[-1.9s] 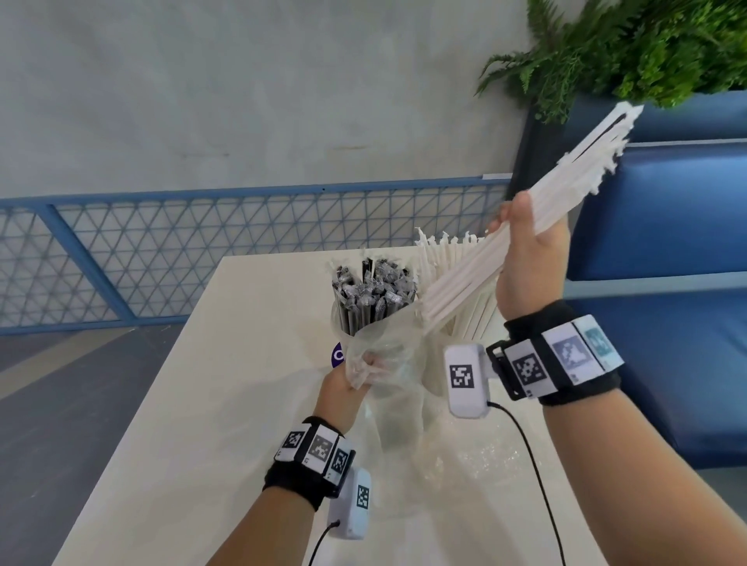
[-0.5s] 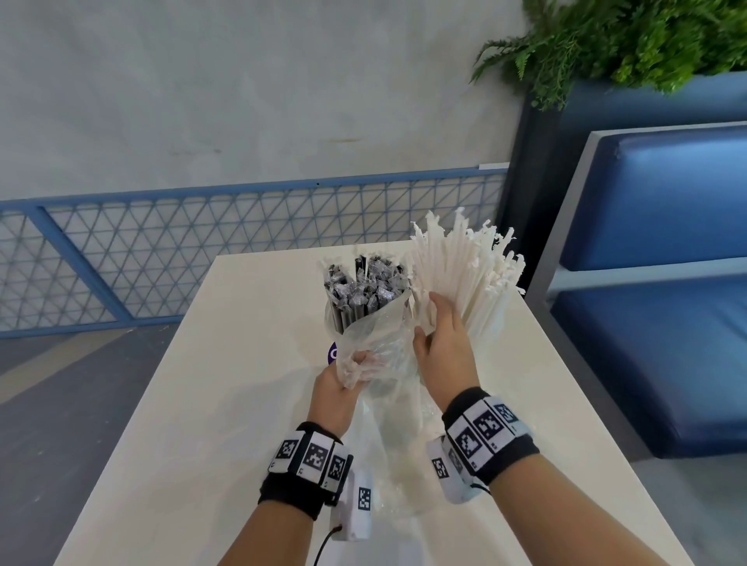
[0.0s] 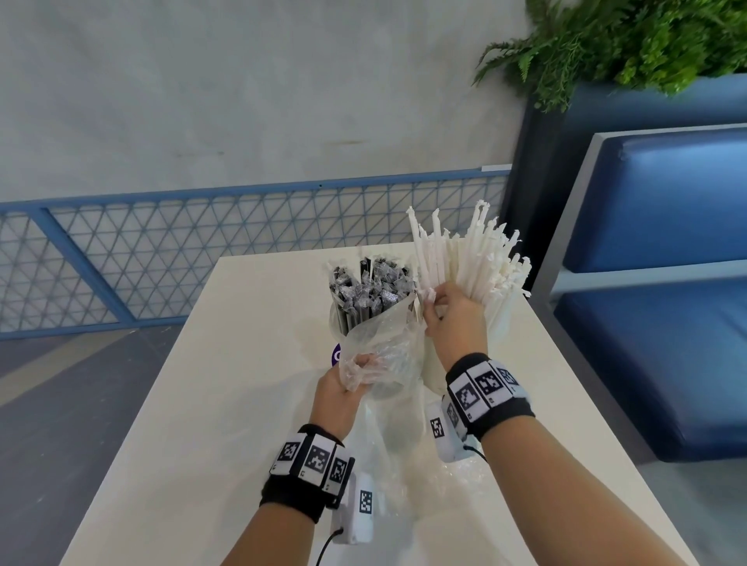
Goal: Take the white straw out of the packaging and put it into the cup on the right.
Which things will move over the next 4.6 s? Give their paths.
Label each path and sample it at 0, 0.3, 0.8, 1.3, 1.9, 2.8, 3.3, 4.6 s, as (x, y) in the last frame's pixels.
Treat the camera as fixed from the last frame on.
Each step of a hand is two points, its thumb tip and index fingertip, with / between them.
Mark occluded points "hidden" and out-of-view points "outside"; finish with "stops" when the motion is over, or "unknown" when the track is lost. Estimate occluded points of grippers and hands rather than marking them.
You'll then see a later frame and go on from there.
bunch of white wrapped straws: (465, 278) (450, 282) (466, 273) (463, 288) (463, 288) (463, 288) (463, 288) (469, 268)
clear plastic packaging bag: (389, 376) (394, 377) (382, 357) (346, 372) (421, 433) (423, 447) (429, 449) (485, 450)
left hand: (379, 377)/(377, 359) (369, 381)/(373, 365) (367, 370)/(371, 353) (342, 369)/(336, 349) (338, 387)/(331, 414) (350, 410)/(346, 381) (408, 500)/(379, 425) (488, 313)/(447, 253)
right hand: (427, 294)/(432, 295) (487, 204)/(479, 210) (442, 298)/(448, 274) (458, 390)/(435, 391) (495, 402)/(491, 413) (436, 481)/(447, 430) (451, 498)/(470, 427) (460, 279)/(484, 239)

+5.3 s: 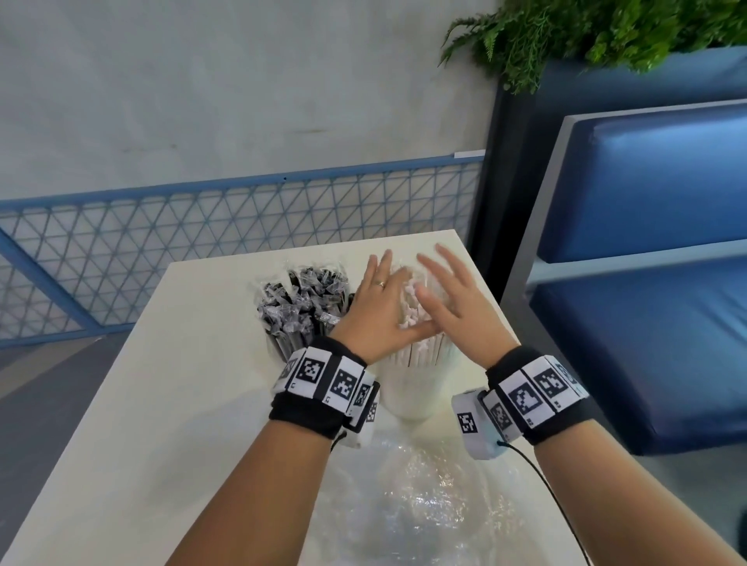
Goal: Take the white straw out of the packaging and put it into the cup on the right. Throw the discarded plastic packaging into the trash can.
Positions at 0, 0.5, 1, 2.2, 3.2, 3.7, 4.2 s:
clear plastic packaging bag: (420, 496) (420, 496) (420, 496) (267, 441) outside outside hidden
left hand: (443, 329)/(410, 261) (422, 328)/(395, 280) (424, 329)/(387, 266) (253, 431)/(166, 402) (344, 452)/(361, 460) (634, 554)/(637, 523) unknown
right hand: (411, 290)/(417, 255) (403, 321)/(419, 282) (423, 281)/(431, 259) (328, 429)/(320, 437) (476, 487)/(473, 506) outside unknown

